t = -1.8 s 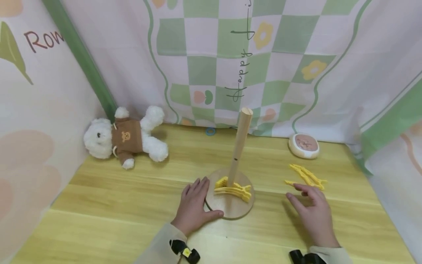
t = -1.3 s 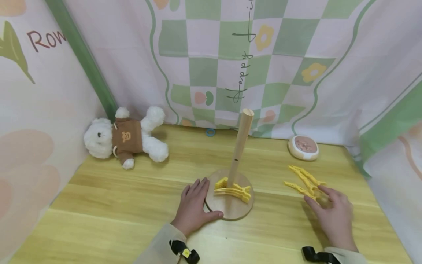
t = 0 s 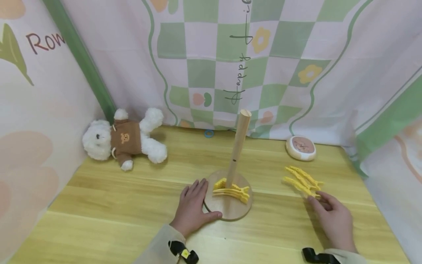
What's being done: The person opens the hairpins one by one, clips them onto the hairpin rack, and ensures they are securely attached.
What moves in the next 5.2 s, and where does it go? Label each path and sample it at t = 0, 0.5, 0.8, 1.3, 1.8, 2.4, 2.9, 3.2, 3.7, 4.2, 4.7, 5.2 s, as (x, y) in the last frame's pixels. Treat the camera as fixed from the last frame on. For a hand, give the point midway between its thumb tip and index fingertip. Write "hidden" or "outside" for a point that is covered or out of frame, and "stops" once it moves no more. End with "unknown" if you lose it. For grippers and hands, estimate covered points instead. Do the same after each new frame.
yellow hair clip: (301, 187) (292, 185) (286, 185) (271, 186) (256, 188) (250, 188) (246, 188) (245, 188) (244, 188) (242, 189) stops
right hand: (322, 194) (309, 194) (303, 195) (289, 197) (274, 199) (267, 197) (264, 197) (262, 197) (261, 197) (258, 197) stops

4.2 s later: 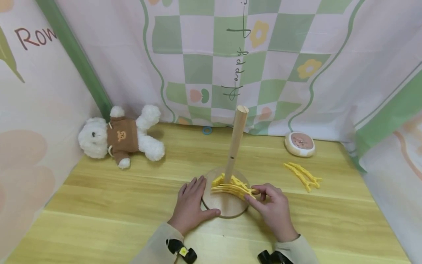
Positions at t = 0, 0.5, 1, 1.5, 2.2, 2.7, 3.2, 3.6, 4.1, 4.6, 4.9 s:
yellow hair clip: (240, 187) (239, 187) (238, 187) (234, 187) (231, 186) stops
yellow hair clip: (299, 175) (299, 175) (299, 175) (299, 175) (299, 175) (299, 175) (299, 175) (299, 175) (299, 175) (289, 172) (289, 174)
right hand: (257, 194) (256, 194) (256, 194) (252, 193) (249, 189) (249, 187) (248, 187) (260, 181) (296, 173) (302, 175) (307, 180)

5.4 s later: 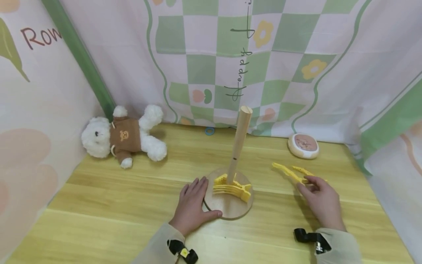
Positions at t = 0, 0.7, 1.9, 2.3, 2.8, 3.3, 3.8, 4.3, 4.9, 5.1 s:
yellow hair clip: (289, 173) (267, 174) (254, 184) (252, 183) (248, 184) (248, 185) (242, 185) (241, 185) stops
right hand: (309, 180) (287, 184) (272, 191) (270, 192) (266, 193) (265, 193) (262, 194) stops

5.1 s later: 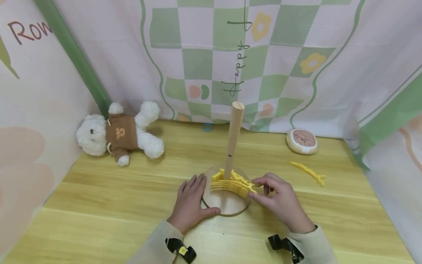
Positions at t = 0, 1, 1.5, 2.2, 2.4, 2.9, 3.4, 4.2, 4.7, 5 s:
yellow hair clip: (309, 171) (309, 171) (309, 171) (309, 171) (309, 171) (309, 171) (310, 172) (308, 164) (296, 160) (280, 164)
right hand: (258, 190) (251, 187) (252, 183) (253, 183) (263, 179) (299, 171) (327, 173) (327, 172) (311, 169) (298, 171)

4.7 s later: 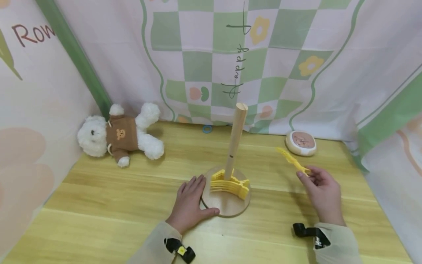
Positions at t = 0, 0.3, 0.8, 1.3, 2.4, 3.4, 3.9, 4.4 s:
yellow hair clip: (293, 161) (277, 164) (258, 171) (249, 176) (247, 178) (241, 179) (237, 178) (238, 178)
right hand: (310, 170) (297, 172) (280, 180) (271, 184) (266, 186) (263, 185) stops

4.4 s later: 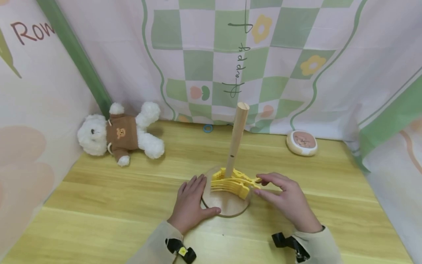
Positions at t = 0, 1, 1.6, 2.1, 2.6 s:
right hand: (264, 183) (260, 185) (257, 184) (257, 184) (254, 183)

